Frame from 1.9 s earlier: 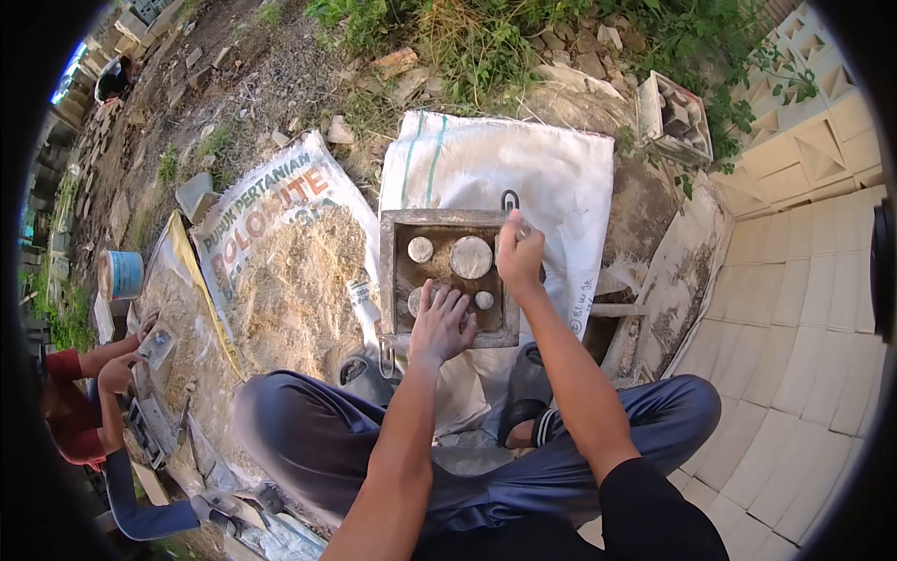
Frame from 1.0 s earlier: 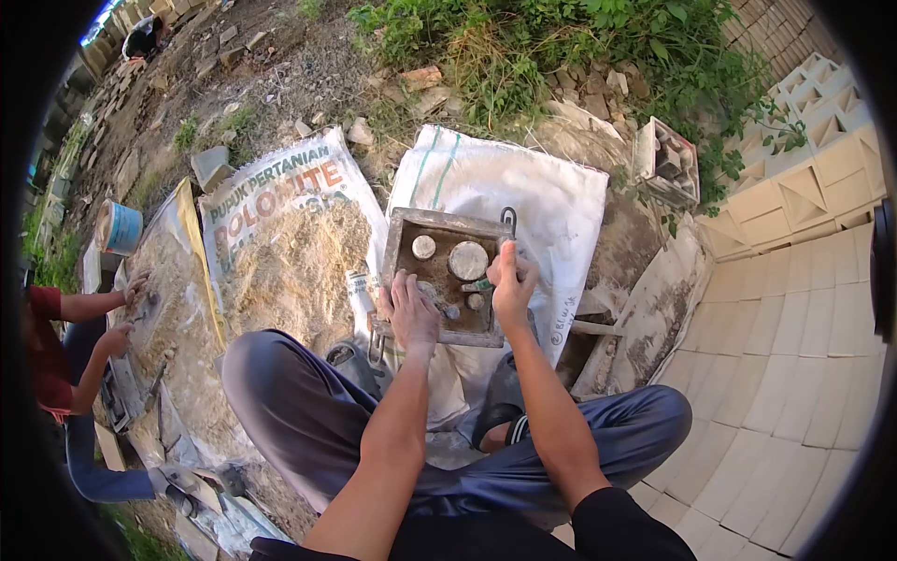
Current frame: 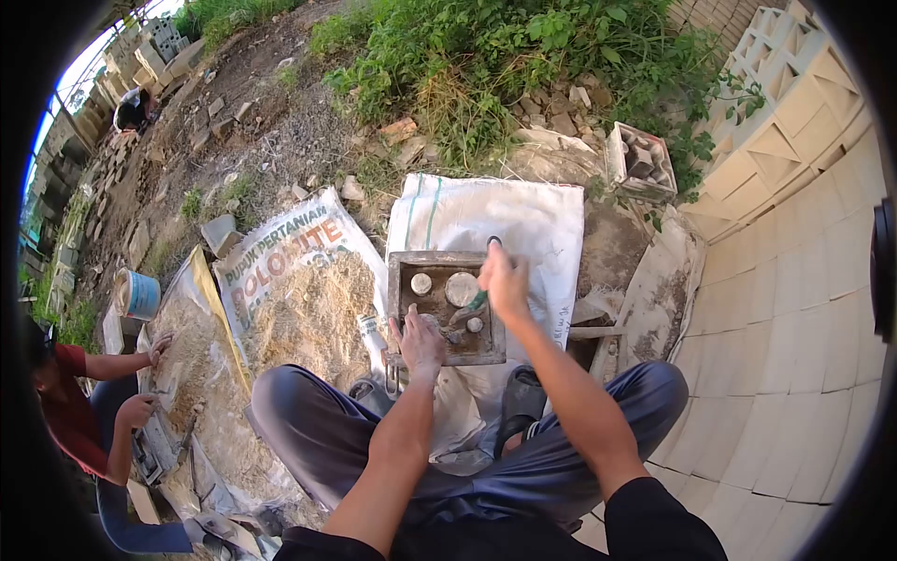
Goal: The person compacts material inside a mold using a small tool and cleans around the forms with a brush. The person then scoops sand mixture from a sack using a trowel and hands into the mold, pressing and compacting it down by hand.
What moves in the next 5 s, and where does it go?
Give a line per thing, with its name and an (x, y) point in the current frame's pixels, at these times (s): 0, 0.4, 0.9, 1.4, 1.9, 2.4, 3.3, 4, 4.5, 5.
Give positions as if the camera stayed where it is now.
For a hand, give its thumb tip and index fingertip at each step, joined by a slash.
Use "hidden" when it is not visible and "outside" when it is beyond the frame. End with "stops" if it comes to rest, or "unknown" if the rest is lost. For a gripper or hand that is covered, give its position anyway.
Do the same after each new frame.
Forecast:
green-handled brush: (469, 307) (530, 282) stops
flat metal trowel: hidden (532, 314) (532, 314) (532, 314) (536, 321) (523, 301) (286, 323) (279, 324) (304, 333) (267, 304)
white printed dolomite sack: (301, 292) (301, 292) (301, 292) (301, 292) (301, 292) (301, 292) (301, 292) (310, 342) (307, 315) (304, 330)
left hand: (426, 319)/(412, 305) (425, 343)/(406, 329) (453, 379)/(414, 343) (439, 369)/(413, 357) (439, 362)/(434, 349) (338, 325)/(330, 314) (315, 396)/(287, 407) (271, 408)/(268, 413) (296, 366)/(296, 374) (303, 378)/(285, 375)
right hand: (494, 243)/(488, 278) (520, 257)/(530, 267) (518, 303)/(525, 296) (515, 320)/(516, 319) (522, 334)/(531, 325) (522, 294)/(527, 297) (353, 360)/(368, 344) (336, 354)/(351, 341) (343, 362)/(358, 347) (318, 319)/(330, 309)

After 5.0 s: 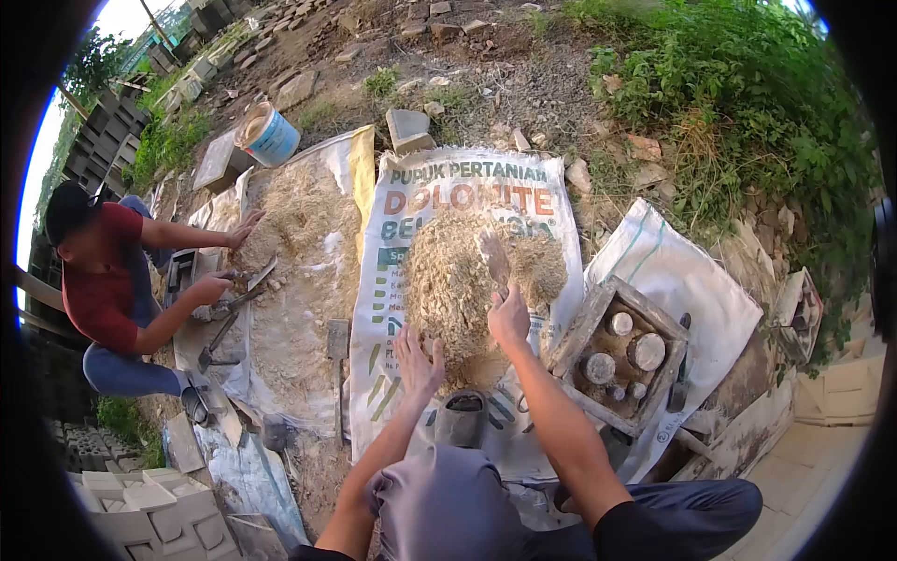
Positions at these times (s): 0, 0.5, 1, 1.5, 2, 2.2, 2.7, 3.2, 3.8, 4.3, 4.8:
flat metal trowel: (495, 264) (478, 246) (463, 317) (566, 333) (669, 357) (632, 317) (489, 317) (467, 350) (620, 365) (667, 376) (559, 292)
pile of sand mixture: (465, 283) (465, 295) (469, 284) (483, 294) (483, 294) (483, 294) (471, 289) (474, 292) (492, 296) (492, 296) (482, 289)
left hand: (436, 340)/(415, 324) (426, 258)/(423, 246) (413, 295)/(420, 289) (523, 287)/(530, 276) (606, 318)/(616, 315) (499, 324)/(488, 304) (445, 338)/(414, 326) (428, 328)/(432, 317) (594, 316)/(598, 307) (510, 310)/(503, 291) (433, 302)/(412, 287)
right hand: (495, 292)/(510, 287) (487, 266)/(502, 274) (464, 332)/(474, 338) (565, 354)/(569, 362) (655, 394)/(668, 393) (610, 364)/(622, 359) (487, 347)/(501, 346) (467, 369)/(478, 370) (605, 391)/(613, 392) (643, 386)/(664, 379) (538, 307)/(548, 314)

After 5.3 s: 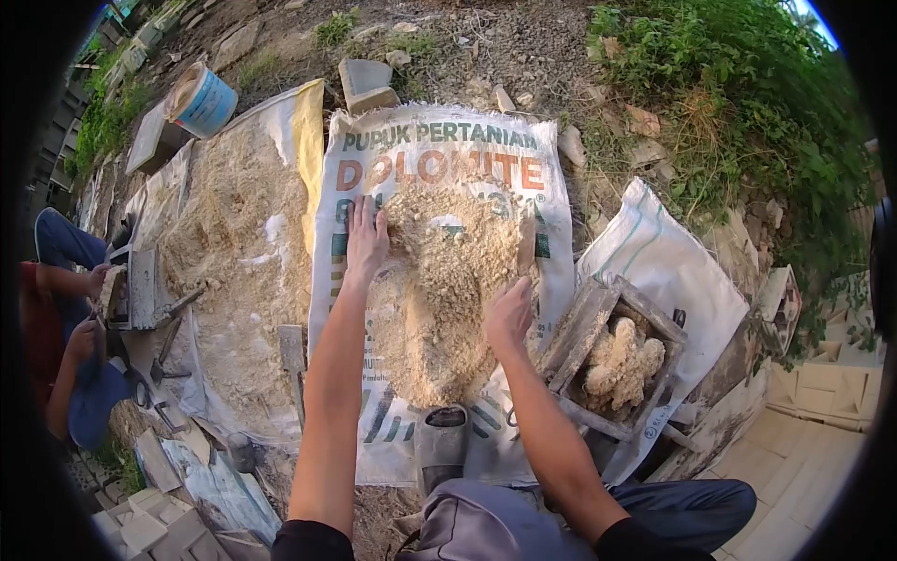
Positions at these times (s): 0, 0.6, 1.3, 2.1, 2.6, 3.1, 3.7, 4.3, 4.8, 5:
flat metal trowel: (526, 247) (505, 284) (480, 331) (677, 361) (516, 347) (482, 363) (498, 236) (479, 279) (530, 320) (617, 350)
left hand: (381, 213)/(369, 198) (397, 279)/(399, 262) (449, 295)/(452, 278) (644, 351)/(650, 323) (420, 356)/(383, 327) (447, 352)/(434, 324) (403, 245)/(386, 228) (424, 271)/(431, 256) (495, 288)/(497, 274) (615, 331)/(612, 313)
right hand: (504, 285)/(517, 286) (492, 326)/(504, 329) (472, 367)/(483, 368) (648, 403)/(660, 402) (490, 387)/(506, 387) (472, 388)/(478, 395) (493, 268)/(504, 274) (469, 312)/(476, 319) (527, 359)/(524, 364) (606, 391)/(596, 395)

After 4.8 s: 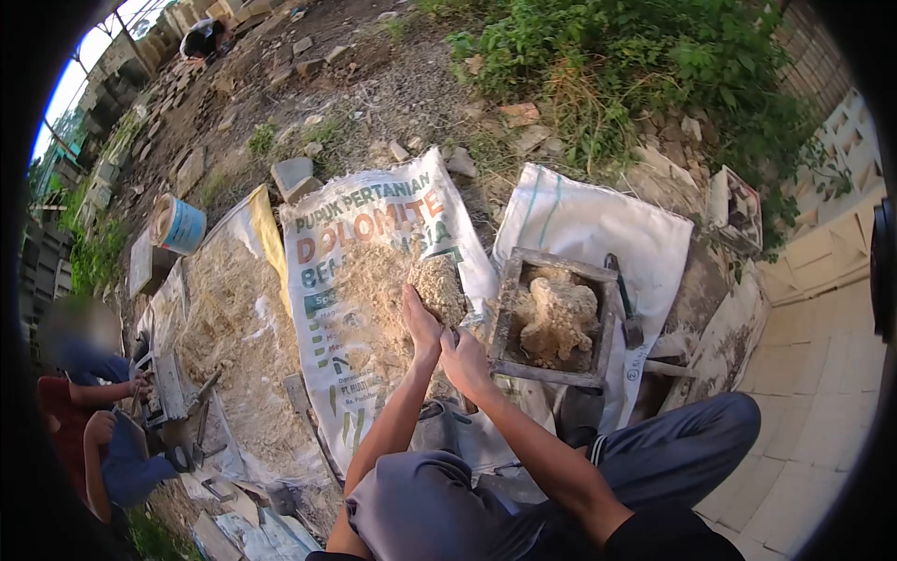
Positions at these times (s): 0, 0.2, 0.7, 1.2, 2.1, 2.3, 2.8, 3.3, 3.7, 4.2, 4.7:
flat metal trowel: (446, 306) (529, 305) (607, 317) (632, 315) (618, 317) stops
left hand: (401, 288)/(409, 281) (505, 287)/(509, 277) (546, 285)/(534, 272) (575, 302)/(568, 286) (547, 326)/(540, 299) (582, 318)/(577, 288) (597, 351)/(601, 328) (583, 358)/(555, 319) (593, 326)/(588, 301) (592, 357)/(600, 337) (584, 359)/(592, 329)
right hand: (445, 333)/(452, 341) (522, 338)/(525, 348) (602, 355)/(614, 354) (621, 341)/(613, 348) (610, 351)/(611, 343) (621, 350)/(621, 343) (619, 339)/(615, 330) stops

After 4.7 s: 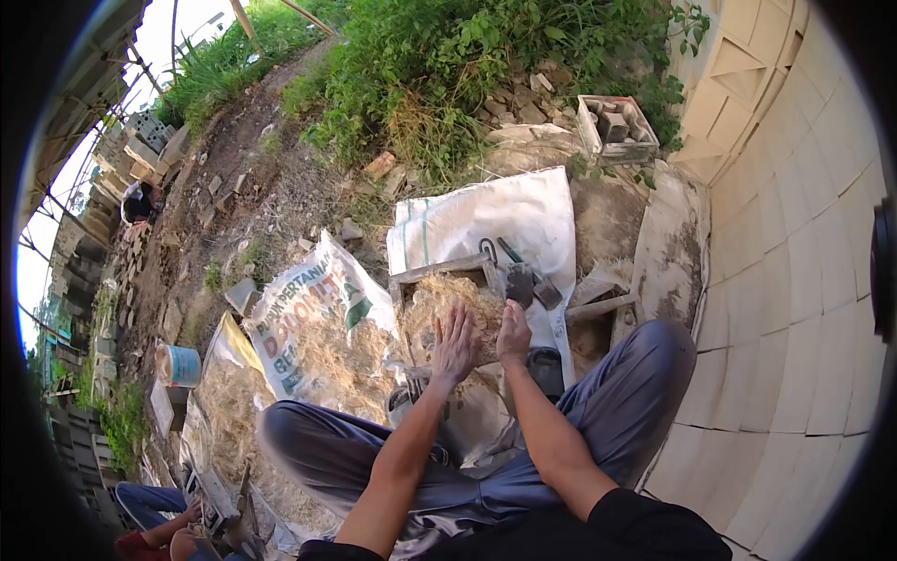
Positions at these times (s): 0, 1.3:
left hand: (479, 338)/(471, 311) (455, 345)/(434, 313)
right hand: (509, 309)/(508, 301) (439, 329)/(449, 305)

